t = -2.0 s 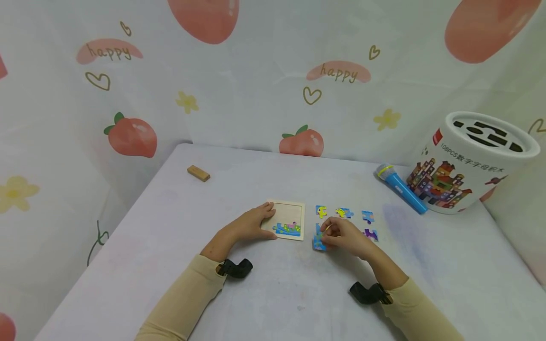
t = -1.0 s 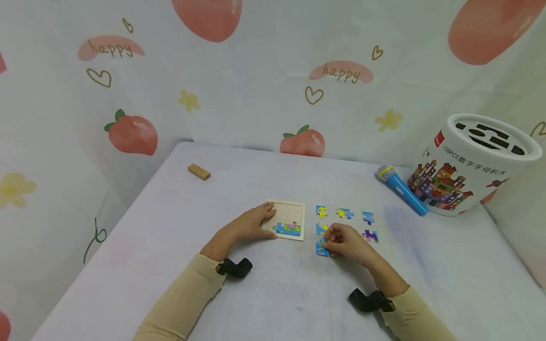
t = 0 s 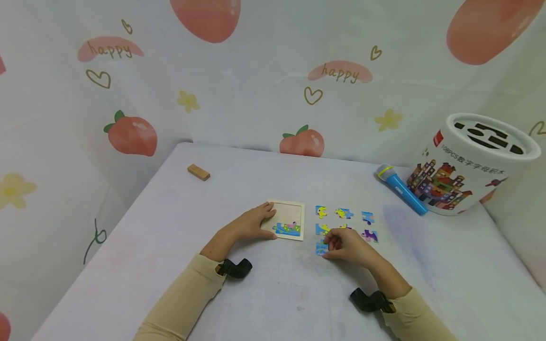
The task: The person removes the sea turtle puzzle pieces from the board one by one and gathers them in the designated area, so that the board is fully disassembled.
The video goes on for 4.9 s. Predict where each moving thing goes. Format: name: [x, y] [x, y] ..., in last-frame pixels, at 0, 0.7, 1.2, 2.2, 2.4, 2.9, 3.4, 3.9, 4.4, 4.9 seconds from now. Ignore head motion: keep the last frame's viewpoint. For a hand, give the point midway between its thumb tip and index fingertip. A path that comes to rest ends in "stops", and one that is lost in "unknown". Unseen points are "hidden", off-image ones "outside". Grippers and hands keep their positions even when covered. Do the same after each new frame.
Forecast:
blue and yellow-green puzzle piece: [282, 229] [282, 229] [282, 229] [281, 228] [280, 228] [280, 228] [280, 228] [288, 231] [300, 235] [318, 241]
right hand: [322, 253] [315, 244] [298, 230] [280, 230] [282, 231] [282, 230] [283, 228] [290, 230] [305, 235] [321, 238]

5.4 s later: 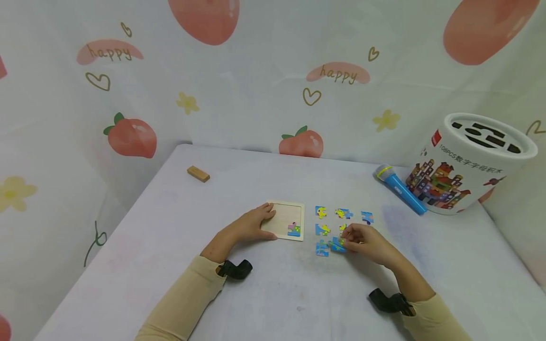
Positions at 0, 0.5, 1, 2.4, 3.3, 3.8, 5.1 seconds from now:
blue and yellow-green puzzle piece: [338, 244] [346, 249] stops
right hand: [341, 243] [349, 249] [349, 252] [341, 240] [305, 225] [294, 225] [291, 226]

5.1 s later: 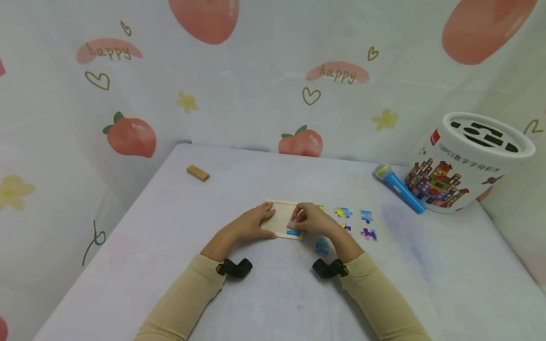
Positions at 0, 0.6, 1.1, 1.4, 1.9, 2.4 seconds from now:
pink and blue corner puzzle piece: [293, 228] [303, 231] [317, 234] [329, 237] [348, 242] [362, 247]
right hand: [291, 225] [301, 226] [314, 230] [328, 233] [346, 237] [361, 243]

